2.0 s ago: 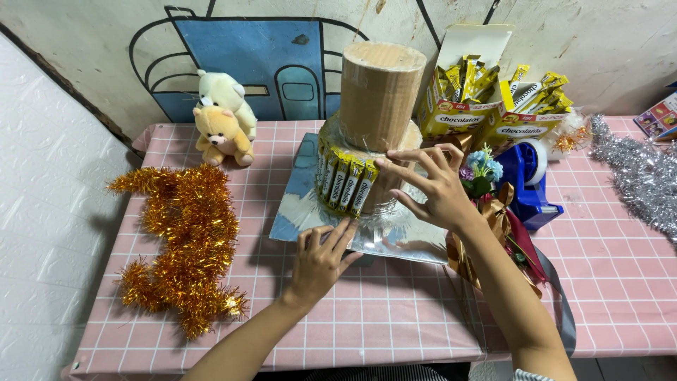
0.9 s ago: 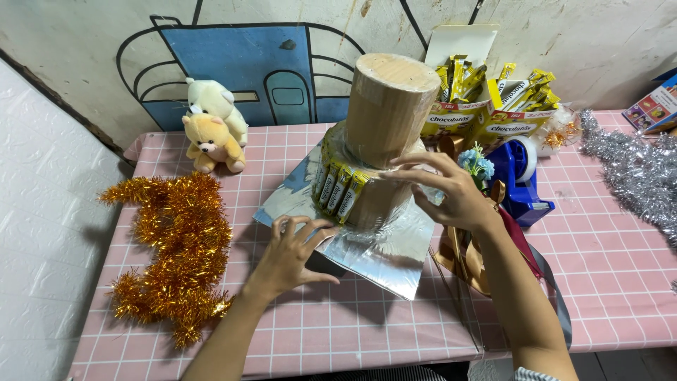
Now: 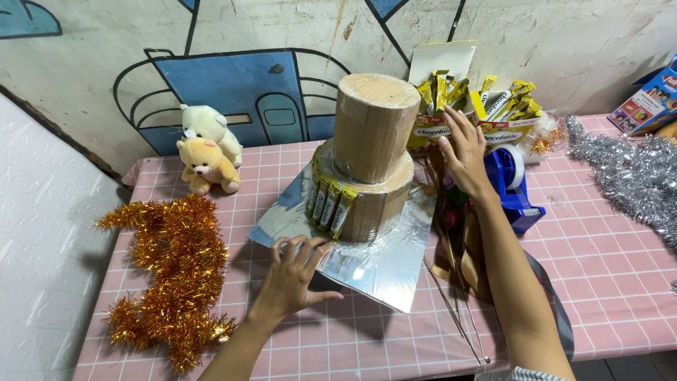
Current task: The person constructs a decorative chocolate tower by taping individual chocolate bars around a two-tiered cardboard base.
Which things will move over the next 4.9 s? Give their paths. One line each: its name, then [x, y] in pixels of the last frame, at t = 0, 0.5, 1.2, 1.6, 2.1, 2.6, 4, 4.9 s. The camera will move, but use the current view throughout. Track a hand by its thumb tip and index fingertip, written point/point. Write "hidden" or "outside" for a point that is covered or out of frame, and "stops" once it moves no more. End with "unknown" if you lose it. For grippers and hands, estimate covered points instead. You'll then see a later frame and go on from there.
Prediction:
gold and white chocolate bar: hidden [455, 150] [327, 264] [307, 263] [369, 243] [354, 223] [352, 223] [348, 224]
left hand: [343, 300]/[329, 245] [344, 300]/[329, 247] [334, 283]/[337, 262] [318, 272]/[298, 254] [329, 293]/[320, 262] [351, 300]/[341, 262] [360, 306]/[342, 252] [345, 212]/[350, 198]
right hand: [442, 138]/[441, 111] [488, 132]/[509, 134] [358, 307]/[356, 305] [341, 281]/[342, 266] [386, 212]/[382, 196] [367, 204]/[365, 201] [362, 199]/[358, 194] [361, 207]/[362, 190]

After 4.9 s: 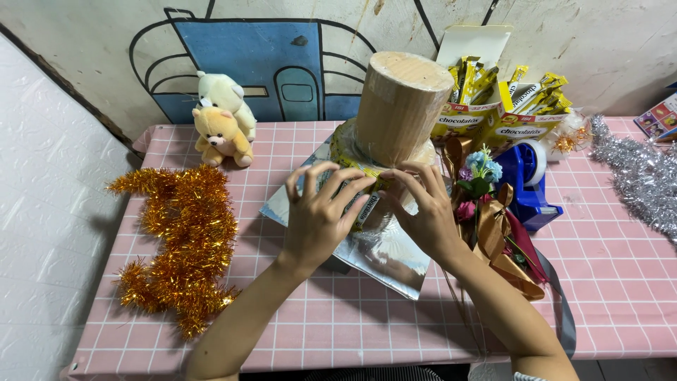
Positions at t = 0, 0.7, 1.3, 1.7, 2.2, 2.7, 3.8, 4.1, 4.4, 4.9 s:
gold and white chocolate bar: [368, 207] [368, 213] [391, 209] [397, 206] [395, 208] [385, 214] [375, 216] [372, 215] stops
piece of clear tape: hidden hidden hidden [553, 211] [557, 228] [540, 182] [383, 170] stops
left hand: [367, 194]/[373, 181] [386, 180]/[384, 176] [384, 182]/[386, 179] [383, 183]/[385, 180] [383, 180]/[384, 179] [382, 183]/[383, 175] [375, 189]/[377, 164] [375, 188]/[378, 167] [381, 185]/[376, 176] [379, 178]/[376, 176]
right hand: [382, 191]/[385, 173] [389, 200]/[388, 172] [552, 196]/[559, 205] [558, 201]/[566, 207] [552, 226]/[562, 226] [534, 184]/[540, 178] [389, 178]/[389, 176] [388, 175]/[390, 155] [395, 181]/[398, 175] [402, 185]/[397, 180]

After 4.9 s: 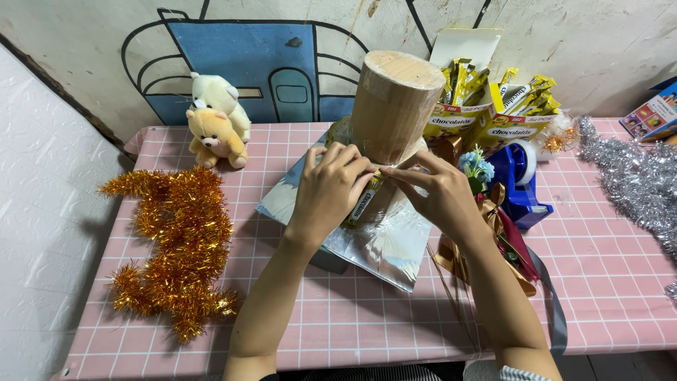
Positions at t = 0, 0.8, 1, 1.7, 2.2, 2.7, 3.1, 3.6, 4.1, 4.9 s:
gold and white chocolate bar: [362, 203] [373, 194] stops
small dark green box: [329, 260] [329, 260] [334, 245] hidden hidden hidden hidden hidden hidden hidden
left hand: [372, 176]/[369, 174] [331, 266]/[270, 230] [334, 262]/[294, 237] [366, 259]/[355, 233] [353, 257]/[354, 230] [325, 254]/[347, 228] [332, 245]/[343, 235] [344, 251]/[342, 256] [345, 257]/[356, 246] [336, 251]/[357, 245]
right hand: [394, 182]/[389, 178] [381, 245]/[372, 226] [385, 239]/[372, 223] [392, 278]/[374, 239] [397, 269]/[369, 230] [403, 271]/[367, 233] [403, 274]/[374, 239] [413, 284]/[380, 238] [413, 280]/[378, 238] [539, 192]/[538, 201]

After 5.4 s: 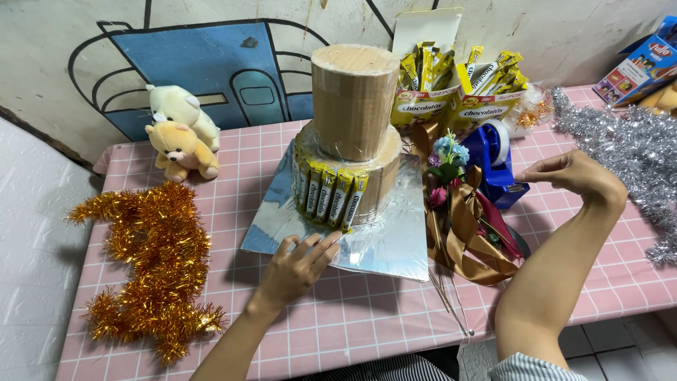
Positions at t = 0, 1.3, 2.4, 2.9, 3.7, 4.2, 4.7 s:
piece of clear tape: [516, 183] [353, 235] [340, 227] [341, 225] hidden hidden hidden
left hand: [318, 253]/[337, 244] [330, 256]/[337, 238] [331, 259]/[340, 238] [331, 258]/[338, 238] [337, 256]/[338, 229] [339, 259]/[339, 230] [338, 259]/[338, 237]
right hand: [522, 178]/[519, 180] [368, 232]/[365, 233] [350, 231]/[352, 237] [347, 230]/[351, 226] [369, 243]/[362, 243] [364, 251]/[362, 235] [354, 173]/[349, 168]

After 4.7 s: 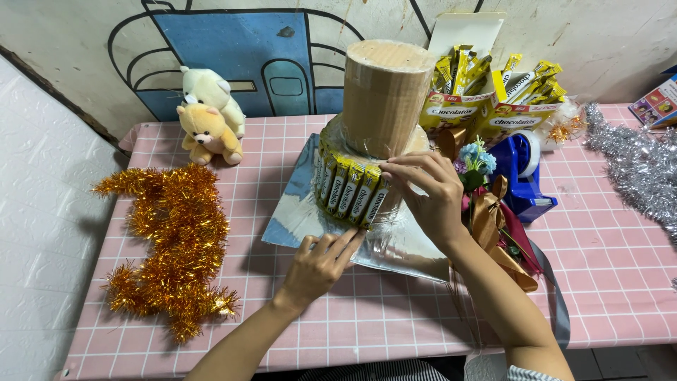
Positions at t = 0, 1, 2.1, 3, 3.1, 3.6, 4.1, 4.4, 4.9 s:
gold and white chocolate bar: hidden hidden hidden [459, 126] [447, 143] [368, 213] [365, 208] stops
left hand: [356, 259]/[358, 237] [332, 256]/[343, 248] [345, 257]/[348, 242] [345, 259]/[348, 242] [345, 258]/[347, 241] [344, 256]/[346, 250] [342, 257]/[349, 246] [333, 250]/[348, 244] [332, 250]/[348, 238]
right hand: [385, 174]/[381, 169] [392, 183]/[382, 176] [433, 114]/[442, 86] [478, 106]/[492, 100] [465, 128]/[483, 124] [376, 194]/[378, 177] [375, 185]/[372, 177] [375, 182]/[369, 174] [375, 178]/[372, 172]

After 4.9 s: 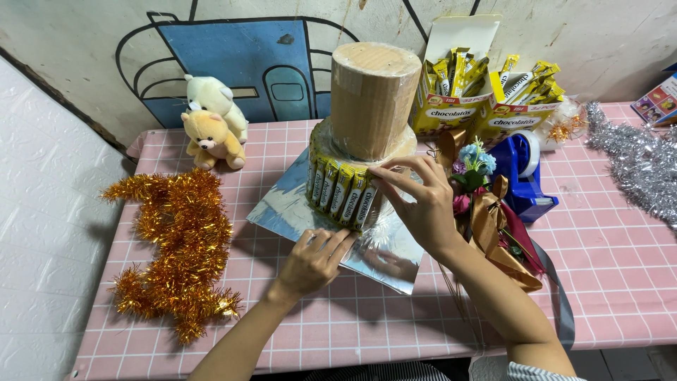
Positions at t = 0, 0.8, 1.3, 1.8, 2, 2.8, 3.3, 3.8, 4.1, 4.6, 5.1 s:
piece of clear tape: hidden hidden hidden [541, 215] [544, 232] [356, 231] stops
left hand: [334, 251]/[350, 239] [325, 247]/[353, 233] [322, 250]/[352, 233] [322, 250]/[351, 233] [322, 250]/[352, 232] [335, 248]/[351, 238] [344, 247]/[347, 240] stops
right hand: [375, 179]/[372, 173] [563, 163]/[559, 165] [542, 195]/[539, 191] [546, 218]/[545, 221] [551, 227]/[553, 232] [366, 235]/[363, 237] [368, 232]/[363, 233] [359, 230]/[354, 222] [367, 228]/[365, 224] [367, 234]/[365, 222] [358, 232]/[363, 230]

